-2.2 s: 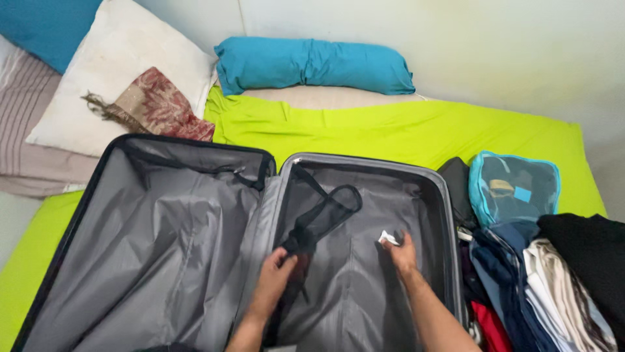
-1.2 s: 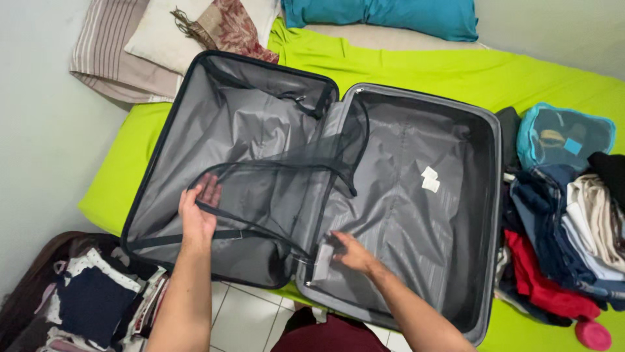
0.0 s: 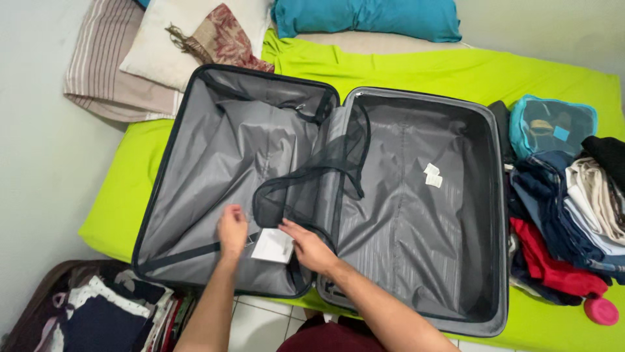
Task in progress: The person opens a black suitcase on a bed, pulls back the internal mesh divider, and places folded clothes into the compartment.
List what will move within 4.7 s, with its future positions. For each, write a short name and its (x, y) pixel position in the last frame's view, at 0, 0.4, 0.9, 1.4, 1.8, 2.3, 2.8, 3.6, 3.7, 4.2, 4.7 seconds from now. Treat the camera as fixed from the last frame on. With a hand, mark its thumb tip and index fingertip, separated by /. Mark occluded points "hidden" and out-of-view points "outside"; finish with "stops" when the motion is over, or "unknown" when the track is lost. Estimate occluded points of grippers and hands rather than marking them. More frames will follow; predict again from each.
black mesh divider: (311, 191) (311, 189) (316, 195) (280, 189) (266, 182) (267, 178) (260, 180) (244, 178) stops
left hand: (239, 212)/(238, 208) (293, 216)/(291, 216) (325, 199)/(322, 191) (249, 156)/(234, 132) (257, 200)/(253, 199) (305, 271)/(311, 257) (284, 294)/(290, 282) (397, 274)/(401, 255) (407, 274)/(410, 257) (477, 261)/(482, 243) (508, 253)/(517, 239)
right hand: (297, 245)/(281, 226) (326, 249)/(318, 241) (327, 279)/(315, 280) (324, 272)/(310, 267) (306, 275)/(289, 261) (341, 268)/(336, 261) (341, 296)/(333, 289) (443, 275)/(438, 270) (454, 272)/(449, 267) (512, 256)/(507, 247) (548, 263)/(543, 252)

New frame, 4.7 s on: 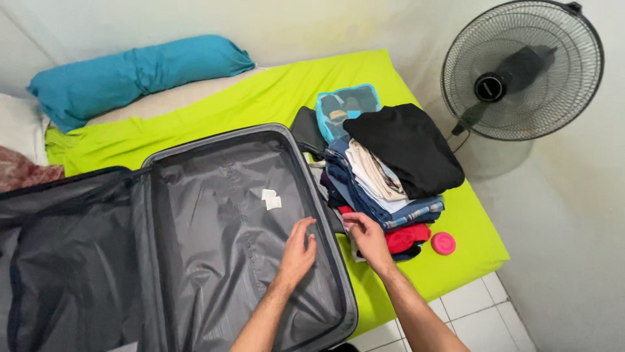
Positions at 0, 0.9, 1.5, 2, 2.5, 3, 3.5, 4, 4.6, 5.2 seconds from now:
folded black garment: (408, 149) (408, 149) (408, 149) (408, 149) (405, 151) (404, 156) (355, 198) (297, 241) (271, 258) (144, 274)
left hand: (311, 236)/(312, 220) (382, 186)/(383, 178) (405, 179)/(399, 184) (413, 184)/(395, 180) (413, 177)/(394, 174) (386, 178)/(382, 155) (307, 195)/(336, 192) (262, 246)/(283, 242) (237, 271)/(252, 267) (114, 291)/(132, 288)
right hand: (350, 226)/(344, 218) (442, 146)/(445, 134) (432, 145)/(438, 157) (437, 151)/(433, 158) (439, 150)/(443, 159) (437, 147)/(423, 155) (393, 190)/(377, 198) (340, 226)/(327, 225) (303, 236)/(297, 228) (184, 255)/(174, 233)

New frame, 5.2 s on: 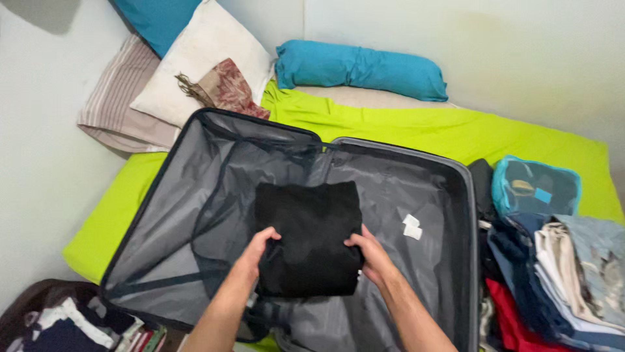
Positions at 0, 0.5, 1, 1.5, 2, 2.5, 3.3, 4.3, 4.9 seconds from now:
folded black garment: (308, 238) (244, 218) (237, 233) stops
light blue patterned shirt: (598, 262) (598, 262) (598, 262) (598, 262) (598, 262) (598, 262) (598, 262) (616, 241) outside
left hand: (277, 235)/(287, 240) (215, 214)/(220, 210) (242, 221)/(233, 200) (342, 250)/(341, 229) (437, 293)/(438, 268) (480, 310)/(486, 284) (545, 306)/(554, 286) (590, 328)/(588, 318) (588, 308)/(597, 284)
right hand: (348, 243)/(342, 219) (271, 224)/(270, 204) (285, 239)/(291, 230) (370, 258)/(366, 249) (458, 300)/(449, 291) (524, 314)/(516, 303) outside outside outside

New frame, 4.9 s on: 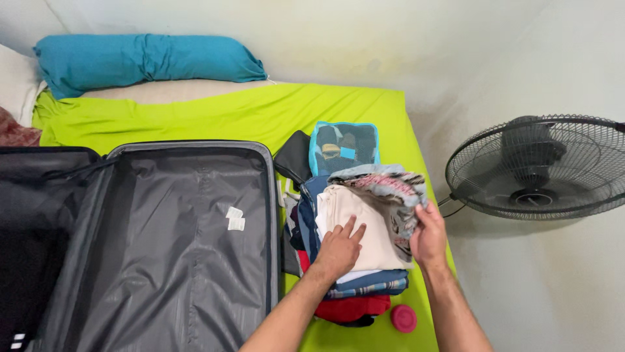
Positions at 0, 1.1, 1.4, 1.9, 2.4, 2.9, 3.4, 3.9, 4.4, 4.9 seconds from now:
light blue patterned shirt: (389, 191) (226, 220) (206, 208) (209, 246) (203, 259) (197, 260) (205, 251) (202, 246) (195, 241) (194, 240)
left hand: (358, 249)/(363, 225) (236, 247)/(252, 236) (179, 241)/(170, 232) (176, 289)/(164, 279) (164, 306)/(152, 290) (155, 344)/(164, 309) (159, 303)/(161, 297) (175, 295)/(182, 284) (168, 290)/(179, 277) (178, 285)/(179, 281)
right hand: (418, 206)/(412, 195) (250, 192)/(240, 183) (229, 193)/(223, 184) (227, 285)/(221, 279) (232, 303)/(245, 294) (230, 312)/(221, 299) (232, 284)/(233, 282) (233, 273)/(238, 270) (203, 286)/(195, 277) (185, 292)/(178, 269)

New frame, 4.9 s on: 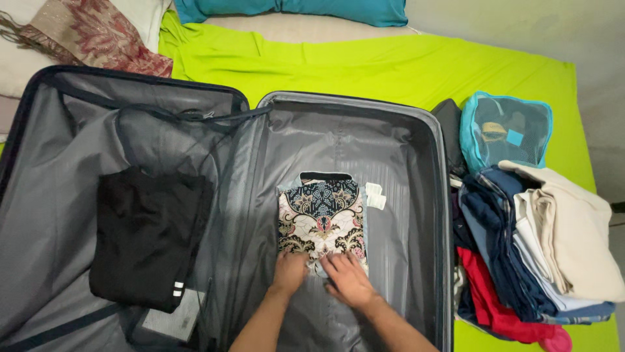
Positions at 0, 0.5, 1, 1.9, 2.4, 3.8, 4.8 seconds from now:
light blue patterned shirt: (322, 223) (324, 212) (324, 208) (322, 244) (329, 249) (308, 286) (252, 297)
left hand: (305, 267)/(306, 263) (313, 262)/(322, 245) (310, 243)/(314, 230) (295, 231)/(321, 229) (313, 239)/(317, 218) (313, 270)/(294, 243) (238, 278)/(241, 261)
right hand: (330, 285)/(324, 260) (337, 251)/(336, 246) (334, 247)/(326, 231) (330, 253)/(321, 235) (326, 251)/(346, 230) (324, 263)/(307, 270) (261, 296)/(261, 286)

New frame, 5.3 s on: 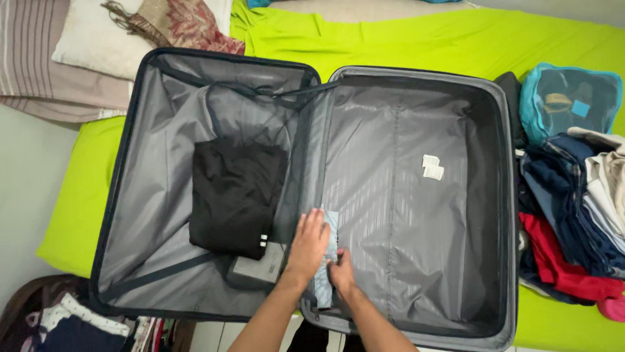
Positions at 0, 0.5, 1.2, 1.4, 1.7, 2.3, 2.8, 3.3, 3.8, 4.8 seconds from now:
folded cream garment: (609, 186) (609, 186) (609, 186) (609, 186) (609, 186) (609, 186) (609, 186) (621, 185) outside (492, 180)
left hand: (323, 246)/(324, 222) (334, 240)/(336, 224) (342, 242)/(342, 227) (356, 247)/(357, 232) (402, 248)/(404, 233) (516, 242)/(522, 226) (568, 254)/(572, 236) (566, 244)/(571, 234) (622, 200)/(621, 198) (487, 168)/(512, 146)
right hand: (327, 259)/(333, 250) (322, 274)/(320, 270) (330, 289)/(331, 285) (361, 280)/(357, 278) (415, 247)/(411, 249) (546, 241)/(539, 237) outside outside outside (610, 247)/(602, 233)

